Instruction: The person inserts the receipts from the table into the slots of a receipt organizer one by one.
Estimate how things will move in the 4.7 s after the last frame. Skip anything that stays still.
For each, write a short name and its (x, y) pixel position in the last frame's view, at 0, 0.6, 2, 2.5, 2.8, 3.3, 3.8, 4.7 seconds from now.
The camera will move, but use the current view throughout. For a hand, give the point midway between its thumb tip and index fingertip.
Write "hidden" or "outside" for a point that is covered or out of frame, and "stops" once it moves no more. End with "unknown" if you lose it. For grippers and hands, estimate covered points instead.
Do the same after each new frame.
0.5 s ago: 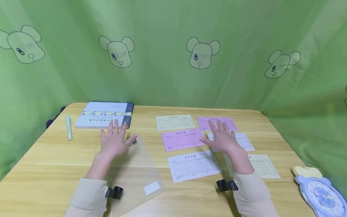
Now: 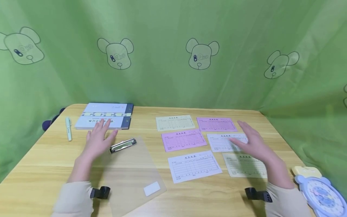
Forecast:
pale yellow receipt: (249, 165) (249, 165) (249, 165) (251, 165) (251, 165) (253, 167) (256, 155) (202, 139)
left hand: (123, 124) (123, 132) (130, 145) (130, 145) unknown
right hand: (242, 129) (270, 146) (270, 161) (274, 160) (276, 162) (279, 164) (284, 150) (230, 135)

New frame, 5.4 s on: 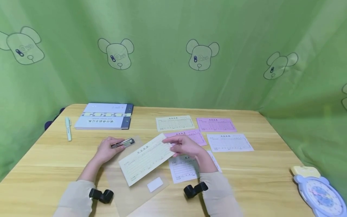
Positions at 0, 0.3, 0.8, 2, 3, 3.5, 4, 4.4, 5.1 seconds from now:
translucent clipboard with metal clip: (136, 187) (136, 183) (136, 177) (137, 174) (137, 174) (138, 173) (137, 174) stops
pale yellow receipt: (146, 159) (136, 163) (127, 164) (125, 162) (126, 161) stops
right hand: (176, 145) (165, 149) (158, 152) (155, 151) stops

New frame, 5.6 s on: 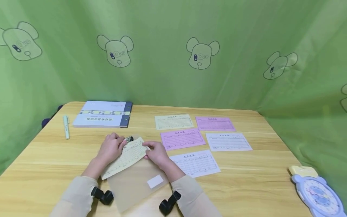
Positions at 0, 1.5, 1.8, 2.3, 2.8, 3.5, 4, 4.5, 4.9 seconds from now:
right hand: (153, 148) (151, 144) (150, 144) (152, 146) (154, 148) (159, 148) (196, 146) (217, 153) (215, 157)

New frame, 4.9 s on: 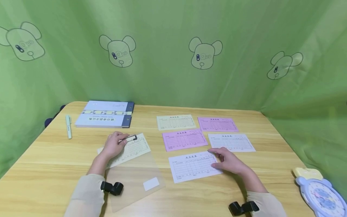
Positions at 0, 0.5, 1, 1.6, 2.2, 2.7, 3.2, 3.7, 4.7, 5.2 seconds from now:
pale yellow receipt: (126, 151) (125, 151) (126, 151) (130, 148) (131, 146) (144, 135) stops
white receipt: (195, 166) (194, 167) (193, 166) (183, 155) (151, 153) (133, 151) (130, 150) stops
left hand: (137, 137) (137, 137) (136, 138) (140, 136) (141, 135) (141, 135) (142, 135) stops
right hand: (218, 158) (218, 158) (218, 160) (209, 146) (179, 144) (161, 147) (158, 149) stops

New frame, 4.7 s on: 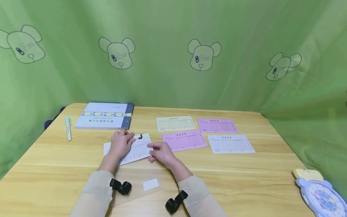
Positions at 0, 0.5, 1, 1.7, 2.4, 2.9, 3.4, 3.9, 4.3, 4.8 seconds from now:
right hand: (157, 149) (157, 147) (157, 145) (157, 144) (194, 136) (246, 133) (253, 141) stops

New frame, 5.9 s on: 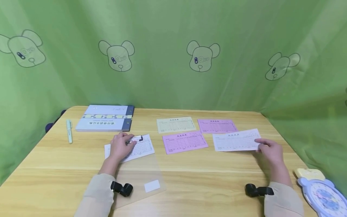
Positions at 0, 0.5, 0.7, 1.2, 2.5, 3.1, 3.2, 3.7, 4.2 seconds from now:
white receipt: (133, 150) (133, 150) (133, 150) (133, 150) (108, 150) hidden hidden hidden hidden
white receipt: (237, 140) (227, 130) (213, 128) (177, 136) (133, 154) (131, 152) stops
right hand: (264, 142) (255, 133) (239, 131) (205, 134) (159, 150) stops

